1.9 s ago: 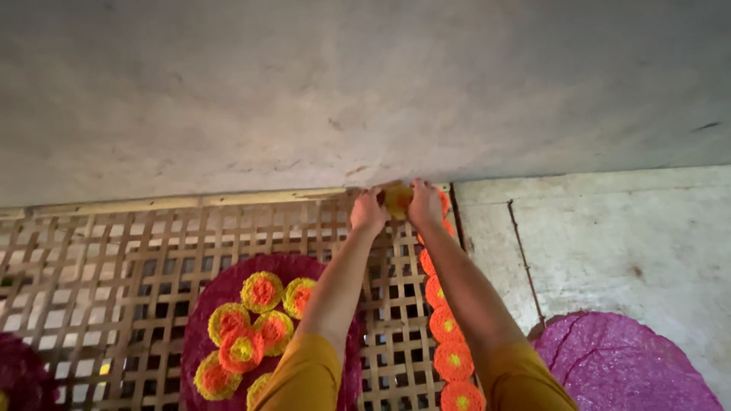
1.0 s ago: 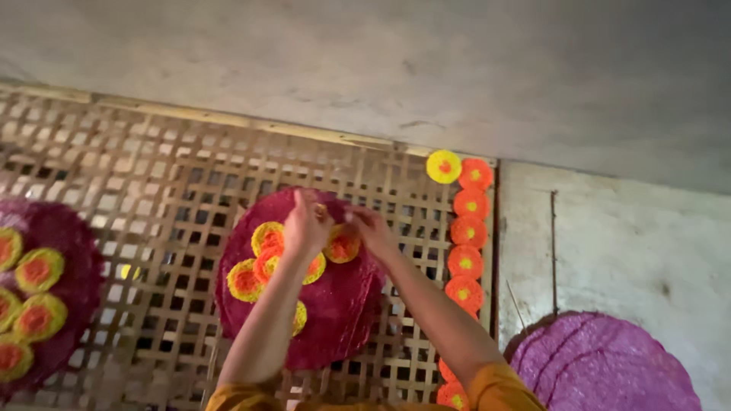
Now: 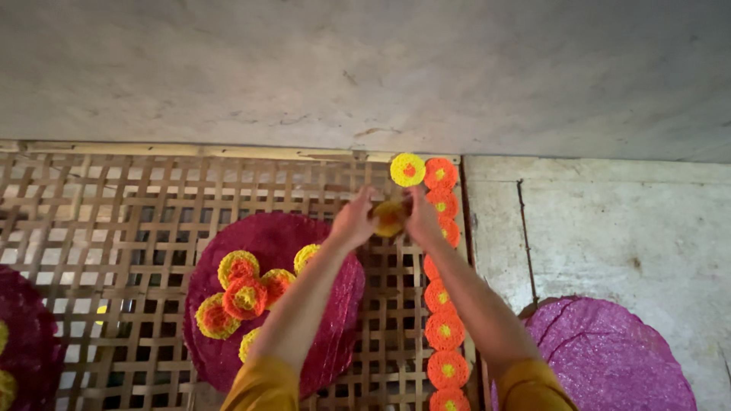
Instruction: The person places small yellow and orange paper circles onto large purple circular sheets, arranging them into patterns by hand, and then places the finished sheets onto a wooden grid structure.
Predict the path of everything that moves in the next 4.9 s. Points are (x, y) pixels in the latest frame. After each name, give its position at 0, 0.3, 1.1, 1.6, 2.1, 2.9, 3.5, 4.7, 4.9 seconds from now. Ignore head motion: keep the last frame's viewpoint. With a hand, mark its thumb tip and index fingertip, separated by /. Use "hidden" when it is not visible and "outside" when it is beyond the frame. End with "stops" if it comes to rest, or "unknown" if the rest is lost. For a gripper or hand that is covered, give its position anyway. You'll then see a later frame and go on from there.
yellow paper circle with orange center: (388, 217) (404, 204) (396, 200) stops
yellow paper circle with orange center: (310, 260) (310, 260) (341, 266) (406, 243) (409, 245) (386, 234) stops
yellow paper circle with orange center: (276, 287) (276, 287) (276, 287) (276, 287) (290, 313) (317, 334) (385, 270) (367, 292) (367, 292)
orange paper circle with yellow center: (244, 298) (244, 298) (244, 298) (244, 298) (244, 298) (244, 298) (244, 298) (286, 346) (335, 332)
left hand: (376, 218)/(371, 193) (390, 203)/(387, 185) (345, 273)/(336, 266) (390, 249)/(391, 228) (326, 283)/(325, 262) (313, 347)/(306, 327) (372, 267)/(371, 250) (281, 369)/(275, 352) (316, 342)/(315, 322)
right hand: (395, 209)/(404, 194) (407, 198)/(420, 177) (360, 271)/(349, 273) (418, 245)/(413, 224) (412, 247)/(414, 230) (331, 317)/(327, 323) (391, 261)/(394, 246) (304, 334)/(292, 337) (349, 328)/(347, 324)

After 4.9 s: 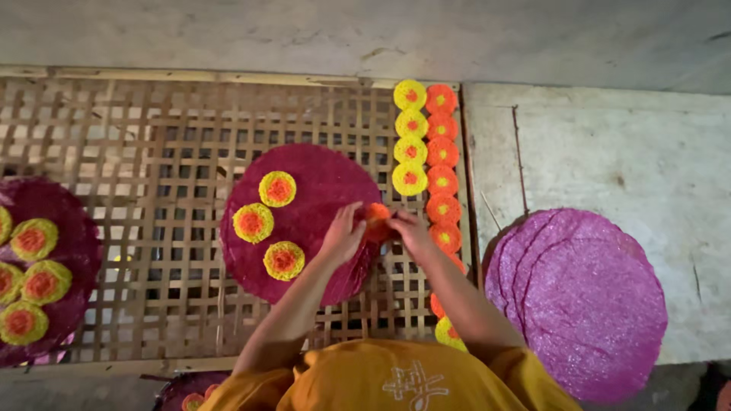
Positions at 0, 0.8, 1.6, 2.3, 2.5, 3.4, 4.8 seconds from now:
orange paper circle with yellow center: (376, 220) (418, 209) (414, 201) stops
yellow paper circle with orange center: (278, 188) (278, 188) (380, 213) (408, 235) (406, 232) (415, 225) (415, 225)
yellow paper circle with orange center: (283, 260) (283, 260) (283, 260) (283, 260) (283, 260) (296, 267) (417, 256)
yellow paper circle with orange center: (252, 221) (252, 221) (252, 221) (252, 221) (252, 221) (252, 221) (264, 233)
large purple circular sheet: (302, 224) (302, 224) (302, 224) (302, 224) (302, 224) (311, 213) (310, 227)
left hand: (365, 220)/(364, 205) (290, 193)/(277, 180) (367, 212)/(361, 199) (396, 230)/(396, 221) (338, 235)/(335, 223) (279, 288)/(273, 282) (262, 237)/(265, 208)
right hand: (389, 217)/(384, 217) (411, 201)/(416, 183) (380, 208)/(377, 204) (424, 241)/(429, 222) (406, 243)/(408, 223) (326, 272)/(315, 250) (335, 282)/(330, 257)

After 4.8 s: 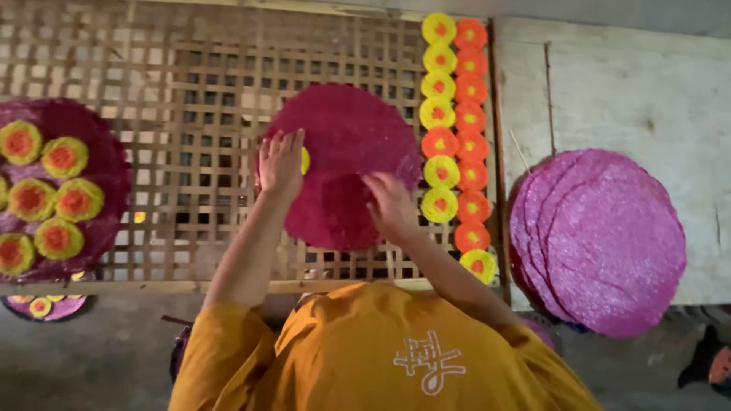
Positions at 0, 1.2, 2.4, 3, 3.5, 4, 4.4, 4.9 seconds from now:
yellow paper circle with orange center: (294, 160) (418, 233) (464, 214) stops
large purple circular sheet: (338, 166) (338, 166) (338, 166) (355, 158) (649, 186) (636, 218) stops
large purple circular sheet: (37, 190) (37, 190) (37, 190) (37, 190) (37, 190) (37, 190) (147, 222) (136, 230)
left hand: (298, 157)/(301, 127) (408, 226)/(410, 213) (381, 202)/(376, 192) (406, 202)/(396, 184) (405, 203)/(402, 190) (294, 220)/(280, 206) (239, 212)/(206, 200) (214, 196)/(198, 182)
right hand: (373, 202)/(369, 177) (428, 234)/(430, 223) (467, 122)/(469, 121) (437, 152)/(438, 146) (695, 238)/outside (619, 221)/(650, 219) (413, 213)/(415, 203) (419, 223)/(421, 215)

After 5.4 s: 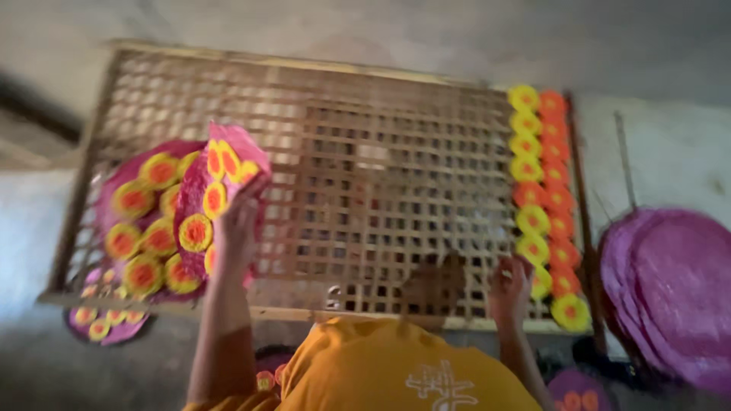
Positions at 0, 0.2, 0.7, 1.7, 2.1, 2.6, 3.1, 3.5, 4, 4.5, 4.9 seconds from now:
large purple circular sheet: (223, 205) (315, 212) (364, 226) (361, 196) stops
yellow paper circle with orange center: (243, 174) (367, 202) (416, 252) (463, 279) (451, 279) (484, 287) stops
yellow paper circle with orange center: (215, 159) (339, 162) (427, 175) (427, 175) (427, 175) (405, 173) (449, 162) (491, 58) (482, 33) (485, 27) (485, 27)
yellow paper circle with orange center: (230, 160) (357, 179) (416, 207) (416, 207) (416, 207) (416, 207) (416, 207) (416, 207) (416, 207) (429, 133) (430, 164)
yellow paper circle with orange center: (215, 200) (316, 195) (368, 192) stops
yellow paper circle with orange center: (299, 231) (329, 225) (366, 232) stops
yellow paper circle with orange center: (195, 233) (279, 215) (340, 153) stops
yellow paper circle with orange center: (214, 260) (296, 251) (319, 227) stops
yellow paper circle with orange center: (297, 269) (326, 262) (363, 210) stops
left hand: (254, 207)/(262, 188) (366, 222)/(379, 206) (416, 248)/(400, 226) (451, 247)/(456, 239) (372, 206)/(371, 195) (393, 187)/(382, 173) (437, 185)/(429, 171) (397, 139)/(398, 124) (375, 111)/(371, 110) (413, 151)/(413, 129) (429, 170)/(421, 154)
right hand: (505, 264)/(509, 256) (509, 271)/(512, 260) (473, 278)/(473, 267) (484, 281)/(491, 273) (459, 260)/(471, 244) (402, 187)/(408, 184) (443, 184)/(439, 183) (485, 69)/(485, 62) (477, 46)/(483, 31) (438, 147)/(441, 134) (434, 166)/(426, 168)

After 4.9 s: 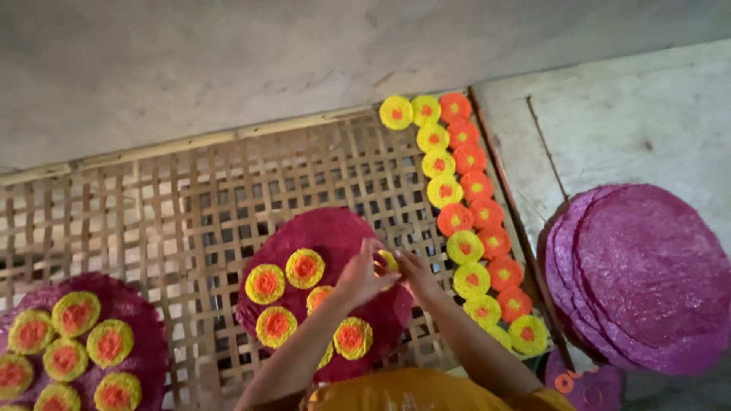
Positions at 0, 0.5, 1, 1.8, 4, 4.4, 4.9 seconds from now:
yellow paper circle with orange center: (387, 264) (401, 140) (400, 133) stops
yellow paper circle with orange center: (304, 268) (304, 268) (322, 247) (406, 184) (405, 160) stops
yellow paper circle with orange center: (352, 338) (352, 338) (352, 338) (352, 338) (364, 332) (380, 331) (408, 217)
left hand: (388, 267)/(376, 248) (326, 237)/(316, 225) (322, 246)/(303, 232) (380, 209)/(374, 198) (358, 332)/(350, 314) (385, 327)/(373, 312) (274, 289)/(247, 286)
right hand: (395, 254)/(387, 255) (404, 135)/(406, 126) (376, 160)/(377, 153) (408, 181)/(412, 173) (408, 228)/(403, 237) (391, 305)/(378, 312) (409, 216)/(412, 203)

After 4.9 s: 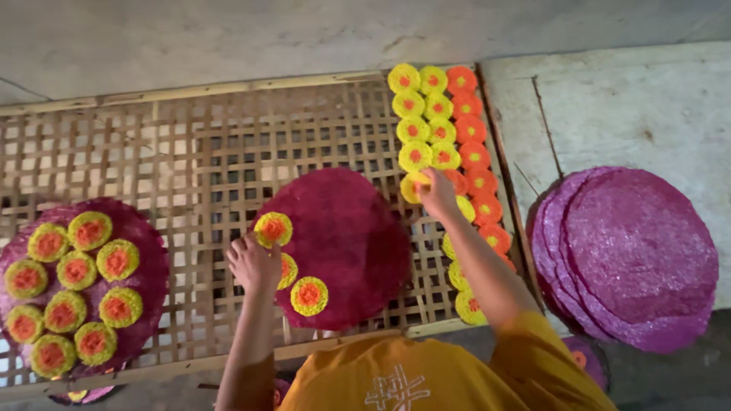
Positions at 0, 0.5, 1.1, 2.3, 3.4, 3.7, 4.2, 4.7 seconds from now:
large purple circular sheet: (330, 249) (330, 249) (330, 249) (334, 251) (298, 269) (301, 261) (285, 259) (285, 259)
yellow paper circle with orange center: (273, 229) (297, 222) (422, 226) (412, 222) stops
yellow paper circle with orange center: (282, 271) (282, 271) (282, 271) (322, 273) (415, 244) stops
yellow paper circle with orange center: (308, 296) (308, 296) (308, 296) (308, 296) (298, 313) (276, 325) (389, 281) (408, 268)
left hand: (276, 242)/(250, 235) (300, 226)/(281, 213) (269, 270)/(248, 256) (267, 267)/(267, 255) (283, 319)/(283, 305) (272, 335)/(265, 326) (370, 279)/(365, 260) (370, 292)/(352, 266)
right hand: (417, 185)/(421, 173) (375, 213)/(378, 198) (422, 226)/(426, 214) (329, 276)/(332, 265) (322, 308)/(307, 287) (320, 299)/(310, 277) (396, 281)/(394, 274) (417, 263)/(417, 248)

